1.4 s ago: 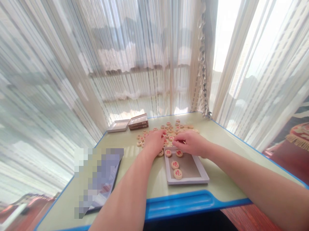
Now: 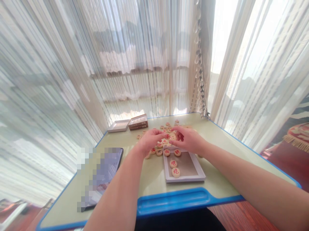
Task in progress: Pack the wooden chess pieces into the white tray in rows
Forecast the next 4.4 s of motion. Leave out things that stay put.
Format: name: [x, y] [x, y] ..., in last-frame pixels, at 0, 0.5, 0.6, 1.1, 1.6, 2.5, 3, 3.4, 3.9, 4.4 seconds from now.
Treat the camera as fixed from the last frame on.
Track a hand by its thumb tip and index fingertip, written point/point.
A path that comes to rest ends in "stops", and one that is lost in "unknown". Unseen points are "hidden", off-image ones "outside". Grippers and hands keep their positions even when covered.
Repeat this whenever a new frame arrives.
round wooden chess piece with red character: [167, 135] [170, 135] [171, 136] [171, 134] [168, 154] [167, 159] stops
left hand: [168, 134]/[166, 138] [171, 135]/[170, 138] [171, 135]/[171, 139] [172, 134]/[169, 137] [165, 142]/[163, 146] [162, 136]/[159, 142] stops
right hand: [171, 141]/[171, 134] [171, 141]/[170, 136] [171, 140]/[169, 136] [172, 138]/[168, 134] [171, 159]/[168, 156] [168, 158]/[169, 157] [169, 159]/[168, 160] [170, 155]/[168, 156] [178, 152]/[177, 151] [179, 156]/[177, 154]

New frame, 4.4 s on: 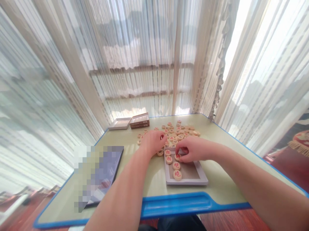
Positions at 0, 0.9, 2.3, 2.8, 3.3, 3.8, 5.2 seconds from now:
round wooden chess piece with red character: [178, 157] [167, 149] stops
round wooden chess piece with red character: [176, 166] [176, 166] [176, 166] [176, 166] [176, 162] [174, 156] [168, 158]
right hand: [181, 158]/[178, 156] [169, 154]/[167, 151] [181, 162]/[176, 162] [181, 166]/[174, 163] [180, 165]/[178, 163] [177, 159]/[176, 156] [180, 177]/[185, 171]

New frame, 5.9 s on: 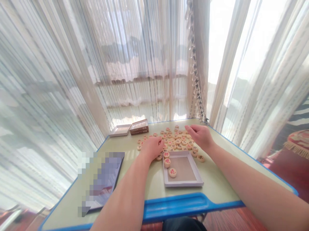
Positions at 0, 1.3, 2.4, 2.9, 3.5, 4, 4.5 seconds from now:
white square tray: [182, 169] [181, 172] [180, 170] [183, 168] [183, 168] [184, 166] [182, 161]
left hand: [163, 140]/[160, 148] [155, 159]/[159, 163] [160, 166]/[161, 175] [161, 140]/[161, 147] [162, 139]/[160, 146] [161, 145]/[161, 150] [158, 141]/[160, 143]
right hand: [186, 127]/[192, 136] [180, 188]/[172, 179] [191, 179]/[182, 180] [216, 171]/[213, 174] [187, 140]/[184, 143] [181, 148]/[180, 151] [179, 145]/[178, 147]

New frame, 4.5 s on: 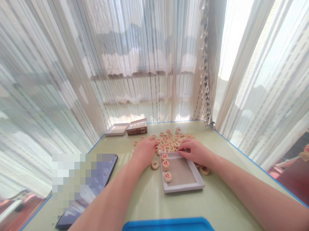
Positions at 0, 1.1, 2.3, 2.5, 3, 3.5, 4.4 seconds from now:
left hand: [155, 145]/[158, 146] [156, 145]/[158, 145] [151, 148]/[159, 144] [150, 146]/[157, 140] [157, 141]/[158, 139] [170, 146]/[171, 140] [175, 147]/[175, 150]
right hand: [179, 151]/[178, 154] [189, 139]/[183, 138] [169, 174]/[169, 177] [181, 144]/[179, 147] [183, 141]/[178, 138] [179, 142]/[174, 140] [183, 141]/[180, 141]

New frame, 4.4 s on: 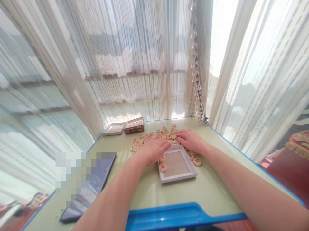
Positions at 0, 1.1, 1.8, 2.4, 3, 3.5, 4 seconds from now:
left hand: [169, 143]/[171, 145] [167, 142]/[167, 148] [169, 143]/[170, 147] [163, 143]/[163, 144] [166, 142]/[166, 141] [164, 143]/[163, 142] [144, 138]/[151, 136]
right hand: [178, 137]/[175, 137] [180, 138]/[176, 134] [178, 138]/[176, 138] [179, 134]/[177, 136] [178, 134]/[176, 137] [173, 143]/[168, 146] [179, 137]/[175, 137]

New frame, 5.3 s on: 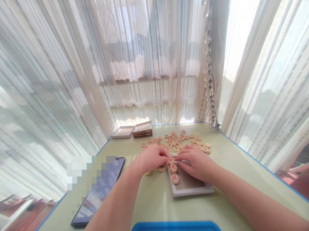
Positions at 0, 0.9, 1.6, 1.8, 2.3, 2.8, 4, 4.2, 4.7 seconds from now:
round wooden chess piece with red character: hidden hidden hidden hidden hidden hidden [163, 148] [170, 149] [176, 153]
left hand: [166, 160]/[168, 164] [147, 154]/[150, 153] [144, 156]/[149, 157] [142, 157]/[146, 157] [150, 159]/[151, 157] [153, 155]/[155, 155] [164, 152]/[162, 150] [172, 151]/[171, 147] [179, 159]/[176, 156]
right hand: [179, 161]/[174, 163] [183, 157]/[178, 156] [182, 168]/[180, 174] [183, 167]/[180, 172] [188, 151]/[184, 154] [186, 154]/[183, 155] [186, 152]/[183, 151] [180, 158]/[175, 150] [178, 158]/[175, 153]

